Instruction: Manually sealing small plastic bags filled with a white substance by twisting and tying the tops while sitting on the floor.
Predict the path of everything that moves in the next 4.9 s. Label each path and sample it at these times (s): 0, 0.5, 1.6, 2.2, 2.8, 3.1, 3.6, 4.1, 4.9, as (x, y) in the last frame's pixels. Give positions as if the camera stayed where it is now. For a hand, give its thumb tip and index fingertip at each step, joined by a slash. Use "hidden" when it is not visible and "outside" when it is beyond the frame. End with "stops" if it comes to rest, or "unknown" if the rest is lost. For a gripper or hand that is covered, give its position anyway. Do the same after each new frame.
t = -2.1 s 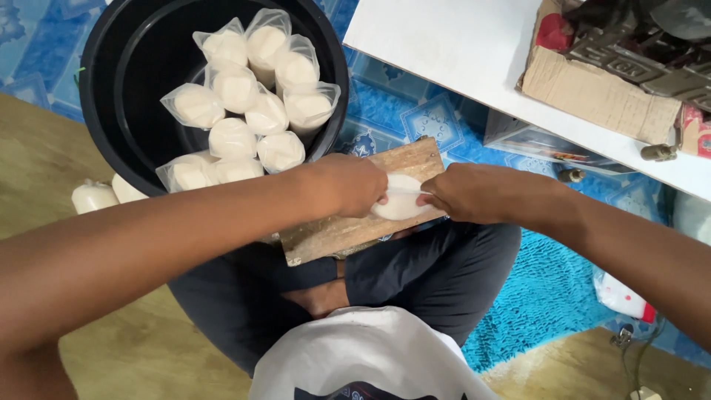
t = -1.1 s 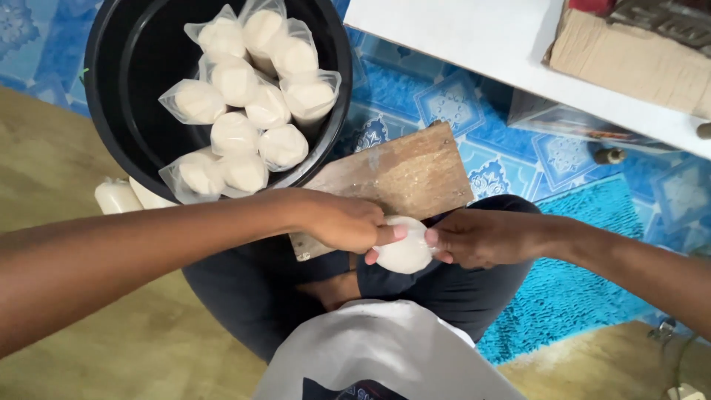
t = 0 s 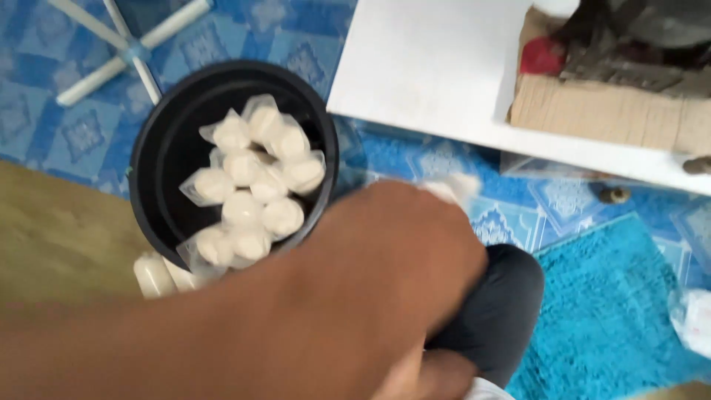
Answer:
clear plastic bag of white granules: (447, 198) (411, 367) (379, 206) (329, 335) (355, 226) (376, 254) (363, 239) (360, 239) (354, 231)
left hand: (459, 372)/(428, 314) outside (399, 180)/(373, 181) (237, 367)/(186, 376) (344, 226)/(338, 249) (375, 246)/(376, 264) (350, 242)/(352, 248) (344, 232)/(345, 262) (341, 227)/(356, 232)
right hand: (372, 350)/(371, 366) (405, 300)/(413, 294) (396, 222)/(395, 219) (293, 273)/(340, 268) (371, 217)/(377, 235) (394, 242)/(397, 257) (384, 231)/(393, 241) (379, 227)/(384, 252) (375, 232)/(367, 228)

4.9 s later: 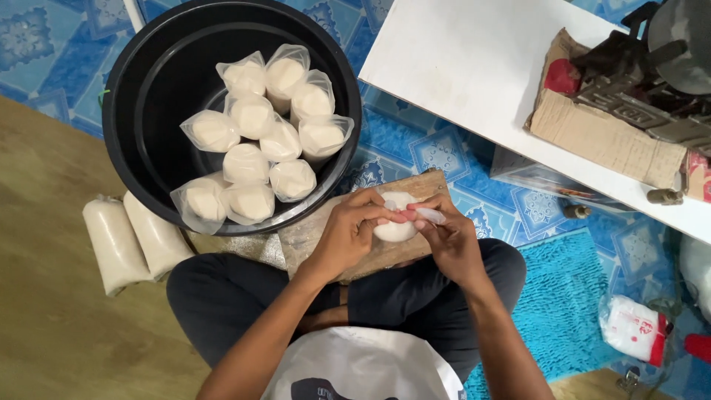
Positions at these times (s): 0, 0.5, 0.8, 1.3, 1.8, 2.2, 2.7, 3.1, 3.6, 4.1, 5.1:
clear plastic bag of white granules: (396, 217) (394, 220) (396, 220) (395, 223) (391, 222) (393, 219) (403, 214) (419, 222) (403, 216) (395, 215) (390, 210)
left hand: (386, 211)/(402, 219) (376, 213)/(399, 214) (392, 213)/(389, 214) (384, 216)/(391, 220) (381, 219)/(390, 234) (389, 225)/(383, 229) (396, 214)/(394, 213) (394, 217)/(401, 202) (397, 204)/(397, 204) (395, 208)/(395, 205) (373, 188)/(370, 192)
right hand: (413, 221)/(406, 216) (411, 216)/(405, 207) (408, 215)/(436, 193) (411, 215)/(403, 214) (400, 205)/(396, 212) (398, 204)/(397, 207) (413, 207)/(418, 193) (408, 217)/(422, 199) (404, 214)/(417, 215) (405, 209)/(411, 220) (413, 221)/(428, 234)

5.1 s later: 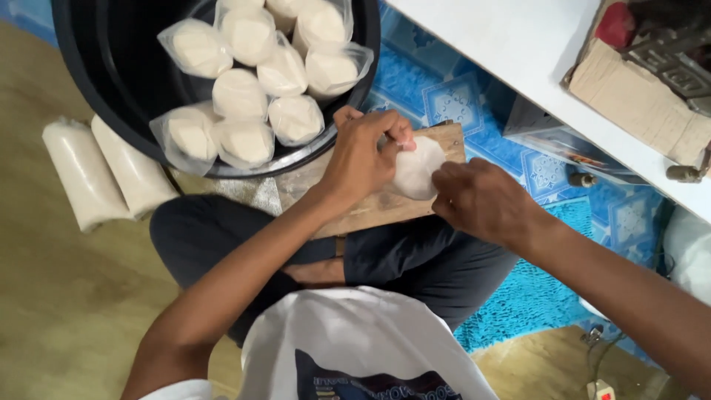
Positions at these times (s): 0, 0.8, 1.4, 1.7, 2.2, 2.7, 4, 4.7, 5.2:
clear plastic bag of white granules: (418, 169) (434, 176) (432, 172) (427, 177) (428, 178) (432, 179) (439, 183) (434, 178) (431, 183)
left hand: (400, 141)/(399, 147) (437, 185)/(436, 177) (438, 172)/(429, 173) (432, 173)/(424, 174) (426, 160)/(426, 173) (413, 160)/(416, 170) (432, 165)/(462, 117) (428, 169)/(439, 118) (434, 160)/(438, 170)
right hand: (441, 184)/(458, 199) (445, 169)/(447, 165) (435, 181)/(442, 163) (428, 188)/(435, 178) (439, 169)/(438, 179) (455, 174)/(453, 189) (445, 166)/(448, 158) (447, 173)/(449, 174) (442, 187)/(441, 181)

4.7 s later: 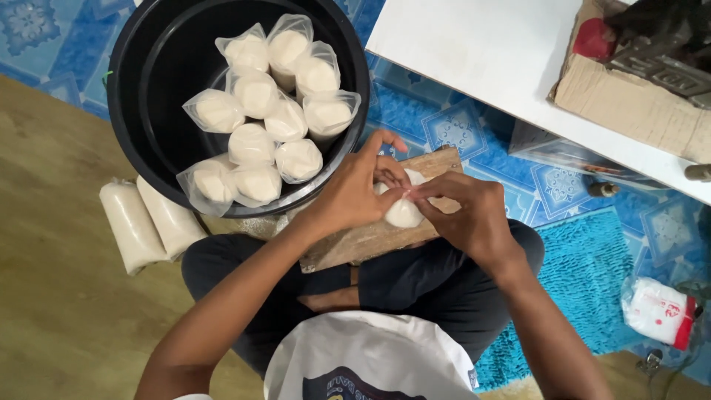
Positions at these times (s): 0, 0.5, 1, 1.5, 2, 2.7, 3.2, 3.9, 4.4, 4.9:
clear plastic bag of white granules: (404, 201) (403, 206) (403, 206) (400, 207) (398, 204) (395, 219) (402, 206) (399, 207) (400, 205) (398, 196)
left hand: (399, 193)/(402, 148) (403, 185)/(407, 194) (398, 194)/(400, 197) (395, 191)/(406, 191) (401, 195)/(398, 201) (416, 182)/(407, 191) (406, 180)/(404, 183) (409, 188)/(405, 187) (411, 188)/(395, 189) (397, 246)/(387, 148)
right hand: (416, 195)/(416, 196) (413, 208)/(413, 203) (408, 209)/(412, 210) (407, 210)/(410, 212) (403, 217)/(402, 216) (402, 219)/(398, 213) (417, 198)/(423, 196) (415, 197)/(411, 201) (420, 193)/(409, 202) (416, 201)/(421, 201)

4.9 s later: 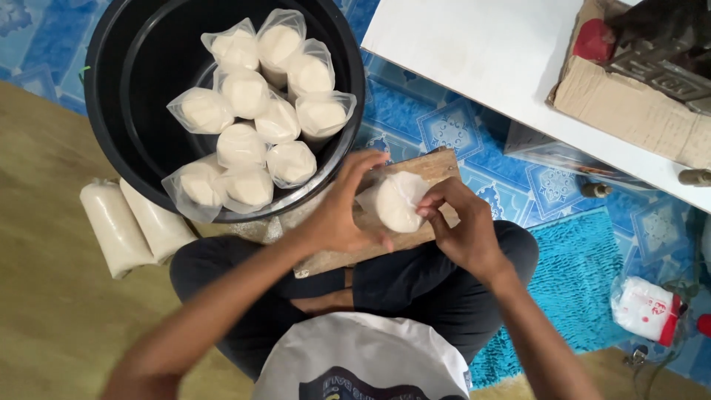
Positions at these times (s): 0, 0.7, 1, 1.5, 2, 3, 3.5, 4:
clear plastic bag of white granules: (399, 202) (400, 239) (478, 177) (695, 172) (636, 177) (134, 355) (27, 363) (91, 250)
left hand: (398, 255)/(389, 154) (416, 275)/(407, 222) (444, 250)/(388, 152) (414, 129)/(477, 127) (402, 134)/(461, 138) (114, 360)/(120, 269) (146, 339)/(137, 285) (131, 235)/(123, 236)
right hand: (416, 207)/(422, 208) (439, 193)/(400, 199) (526, 145)/(477, 110) (661, 192)/outside outside (199, 234)/(147, 277) (107, 333)/(128, 362) (134, 239)/(145, 224)

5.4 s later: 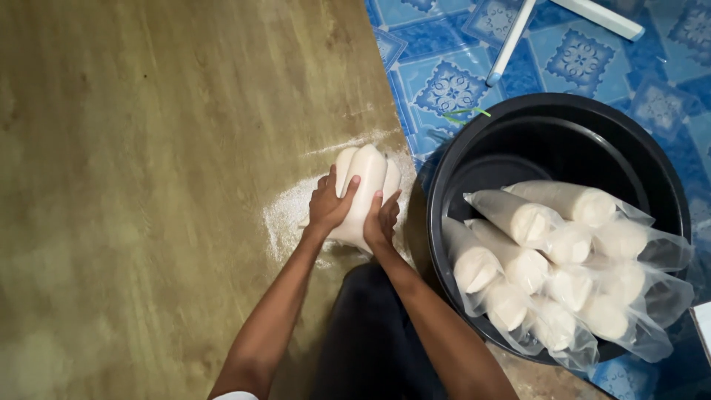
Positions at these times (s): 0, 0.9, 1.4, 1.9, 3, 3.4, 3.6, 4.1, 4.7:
left hand: (359, 177)/(334, 170) (371, 243)/(368, 224) (393, 295)/(388, 276) (432, 357)/(439, 351) outside/(520, 398) outside/(522, 397) outside/(521, 396) outside outside
right hand: (379, 191)/(398, 192) (374, 286)/(383, 263) (384, 314)/(391, 289) outside outside outside outside outside (531, 234)/(557, 223)

